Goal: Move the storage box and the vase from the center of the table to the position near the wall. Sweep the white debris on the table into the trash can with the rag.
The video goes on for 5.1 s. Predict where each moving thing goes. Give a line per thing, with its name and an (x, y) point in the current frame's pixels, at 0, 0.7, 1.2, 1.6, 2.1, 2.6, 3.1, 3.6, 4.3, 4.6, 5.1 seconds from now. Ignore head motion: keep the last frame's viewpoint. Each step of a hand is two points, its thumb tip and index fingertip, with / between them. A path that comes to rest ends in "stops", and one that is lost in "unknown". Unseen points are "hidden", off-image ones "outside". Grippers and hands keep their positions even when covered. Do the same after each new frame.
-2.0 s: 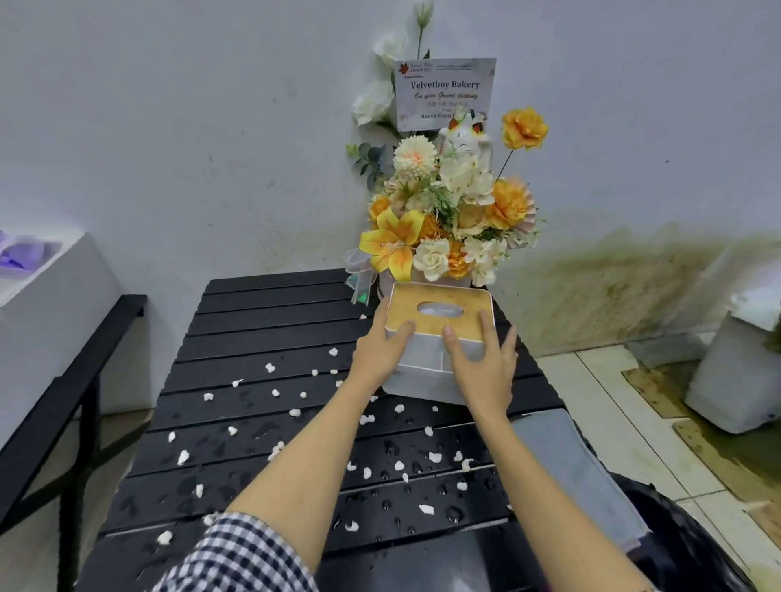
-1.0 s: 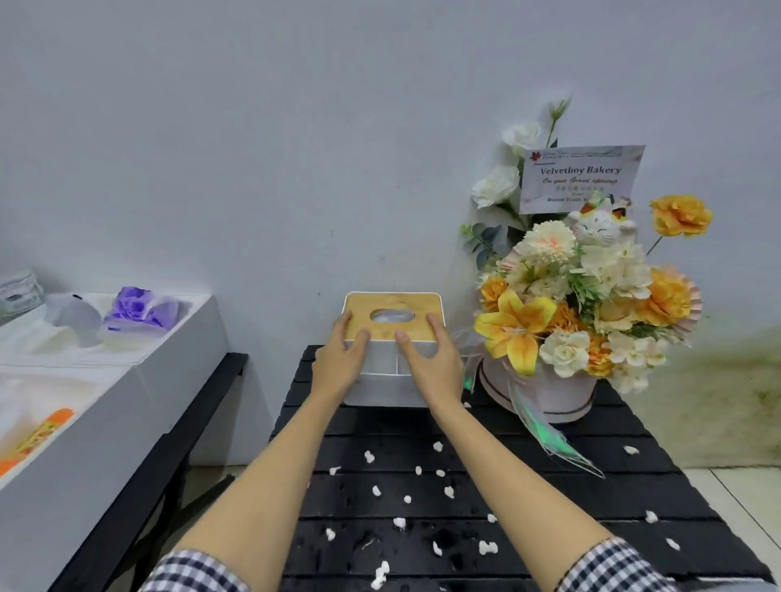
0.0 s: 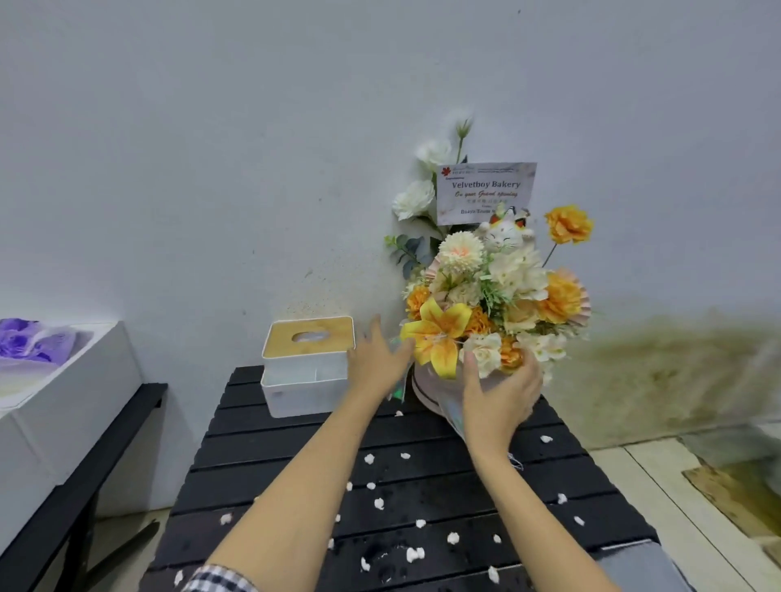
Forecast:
pink vase with flower arrangement: (488, 311) (464, 316) (456, 311) stops
gray rag: (641, 570) (641, 570) (641, 570) outside outside outside outside outside outside outside outside
left hand: (410, 337)/(376, 314) (414, 344)/(404, 343) (416, 390)/(389, 360) outside/(461, 545) outside (544, 554)/(526, 520) (537, 570)/(519, 535) outside (553, 584)/(517, 511) outside/(338, 583) outside
right hand: (469, 351)/(521, 344) (438, 353)/(466, 354) (505, 411)/(535, 403) outside outside/(643, 590) (585, 557)/(594, 515) (603, 564)/(599, 525) outside (609, 553)/(576, 542) outside outside

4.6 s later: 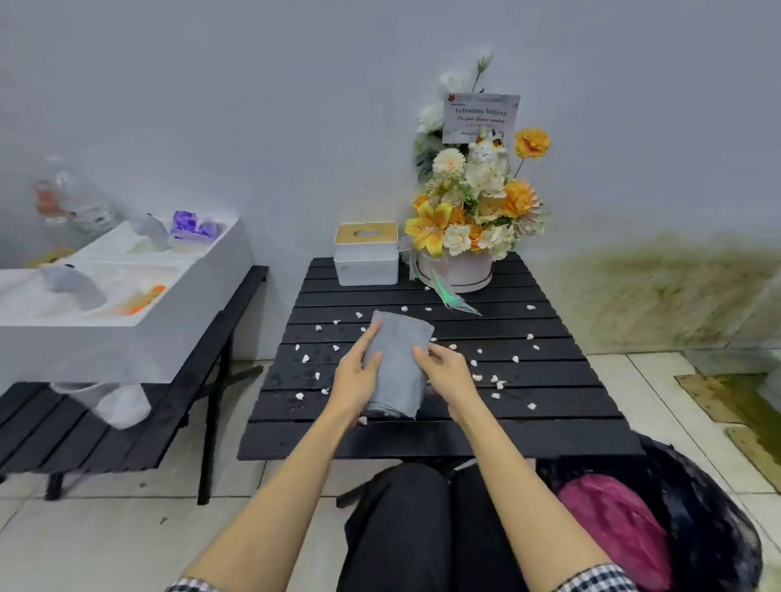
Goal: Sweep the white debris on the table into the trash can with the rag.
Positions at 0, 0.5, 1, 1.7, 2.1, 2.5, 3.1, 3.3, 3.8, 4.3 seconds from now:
gray rag: (397, 364) (283, 410) (360, 383) (343, 390) (329, 357) (373, 383) (272, 374) (289, 353) (286, 343) (348, 329)
left hand: (377, 353)/(381, 323) (288, 407)/(262, 391) (359, 385)/(364, 378) (366, 396)/(347, 377) (326, 369)/(325, 352) (385, 387)/(375, 377) (287, 377)/(276, 364) (306, 355)/(297, 341) (290, 339)/(289, 332) (363, 333)/(367, 327)
right hand: (415, 347)/(408, 348) (391, 398)/(397, 374) (424, 393)/(429, 375) (428, 385)/(436, 366) (442, 387)/(450, 366) (440, 387)/(446, 366) (336, 410)/(339, 403) (340, 409)/(347, 405) (353, 402)/(362, 394) (357, 399)/(369, 389)

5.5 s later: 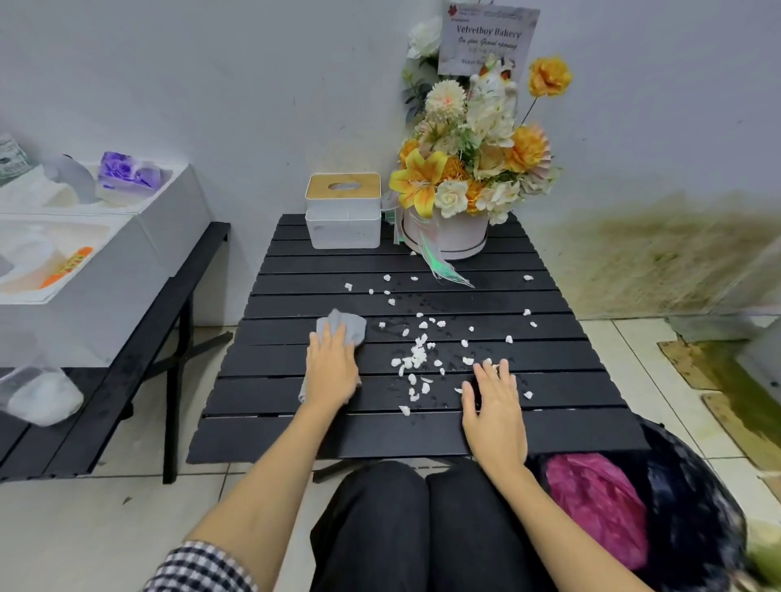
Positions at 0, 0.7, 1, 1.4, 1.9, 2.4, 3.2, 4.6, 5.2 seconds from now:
gray rag: (337, 338) (448, 352) (392, 340) (485, 343) (423, 357) (486, 327) (565, 339) (567, 352) (536, 357)
left hand: (349, 343)/(347, 325) (453, 355)/(456, 336) (409, 339)/(401, 321) (496, 346)/(508, 330) (438, 369)/(426, 345) (488, 332)/(488, 321) (556, 323)/(563, 321) (584, 358)/(587, 346) (554, 376)/(536, 348)
right hand: (468, 382)/(478, 364) (576, 395)/(582, 378) (576, 393)/(584, 377) (575, 393)/(579, 380) (574, 395)/(580, 377) (584, 391)/(591, 380) (593, 389)/(598, 377) (630, 415)/(630, 402) (631, 415)/(629, 400)

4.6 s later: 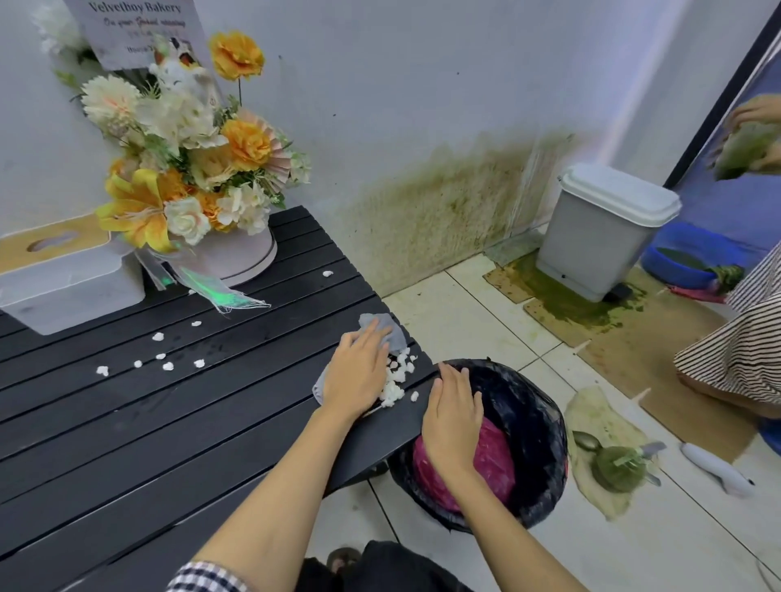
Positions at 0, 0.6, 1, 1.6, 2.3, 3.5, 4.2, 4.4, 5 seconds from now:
gray rag: (372, 342) (343, 361) (404, 358) (375, 349) (316, 364) (468, 357) (367, 358) (282, 386) (275, 382)
white debris bits: (395, 376) (395, 376) (434, 382) (143, 363) stops
left hand: (387, 343)/(390, 326) (365, 374)/(343, 350) (413, 362)/(403, 338) (381, 355)/(381, 347) (322, 386)/(311, 372) (470, 358)/(465, 336) (344, 355)/(352, 357) (279, 392)/(285, 387) (283, 399)/(283, 374)
right hand: (440, 380)/(442, 363) (440, 380)/(440, 363) (482, 379)/(479, 365) (507, 376)/(502, 364) (499, 378)/(493, 365) (530, 377)/(518, 370) (455, 357)/(441, 347) (386, 360)/(372, 353) (362, 375)/(348, 379)

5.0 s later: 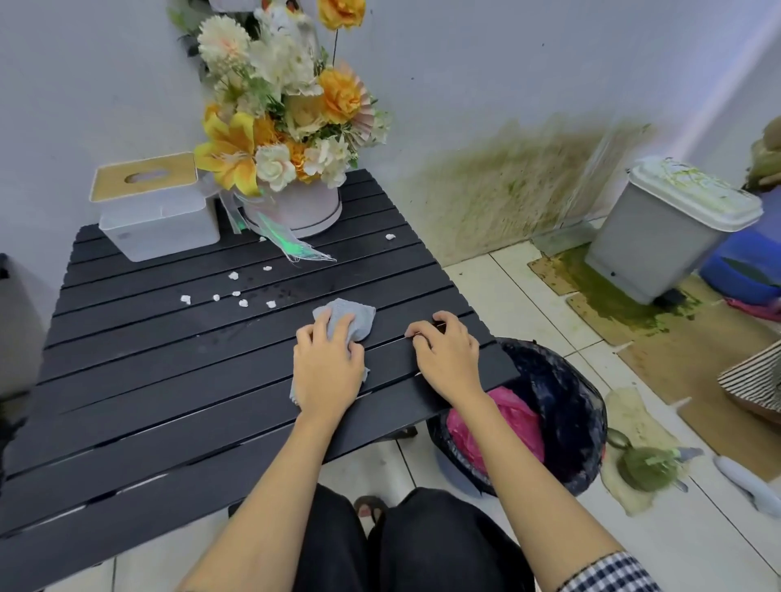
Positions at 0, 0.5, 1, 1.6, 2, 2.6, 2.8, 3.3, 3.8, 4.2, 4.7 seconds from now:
gray rag: (340, 330) (342, 329) (342, 329) (362, 324) (317, 316) (138, 367) (203, 327) (102, 330) (159, 304) (94, 287) (130, 297)
left hand: (348, 345)/(348, 323) (347, 346)/(347, 323) (347, 343)/(346, 321) (368, 331)/(367, 311) (336, 330)/(331, 314) (158, 369)/(148, 362) (213, 337)/(228, 336) (107, 328)/(105, 318) (121, 296)/(140, 288) (93, 285)/(100, 277) (123, 287)/(136, 278)
right hand: (423, 334)/(408, 336) (432, 368)/(415, 330) (426, 357)/(436, 327) (434, 334)/(443, 311) (428, 334)/(436, 307) (286, 339)/(301, 311) (271, 329)/(288, 303) (271, 334)/(289, 317) (248, 328)/(251, 306) (204, 341)/(221, 327) (207, 329)/(211, 310)

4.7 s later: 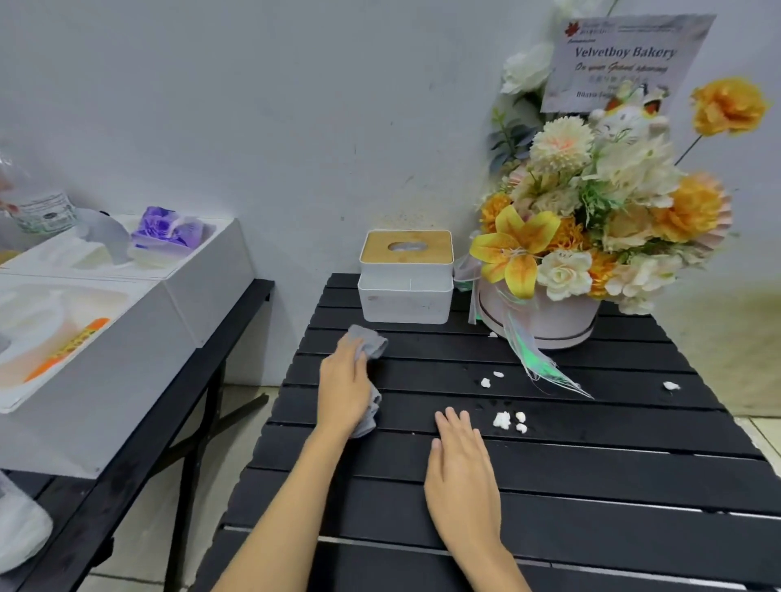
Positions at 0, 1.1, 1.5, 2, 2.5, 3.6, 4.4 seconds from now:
gray rag: (364, 364) (444, 340) (430, 357) (465, 335) (517, 381) (543, 417) (579, 451)
white debris bits: (506, 415) (506, 415) (506, 415) (506, 415) (525, 426) (543, 454) (607, 512)
left hand: (362, 353)/(373, 345) (467, 336)/(478, 318) (496, 343)/(495, 339) (486, 346)/(486, 325) (502, 375)/(511, 373) (528, 427)/(546, 408) (575, 443)/(589, 417)
right hand: (436, 440)/(435, 410) (602, 431)/(605, 410) (599, 426)/(604, 406) (595, 428)/(602, 408) (591, 427)/(599, 407) (611, 469)/(602, 433) (678, 518)/(669, 475)

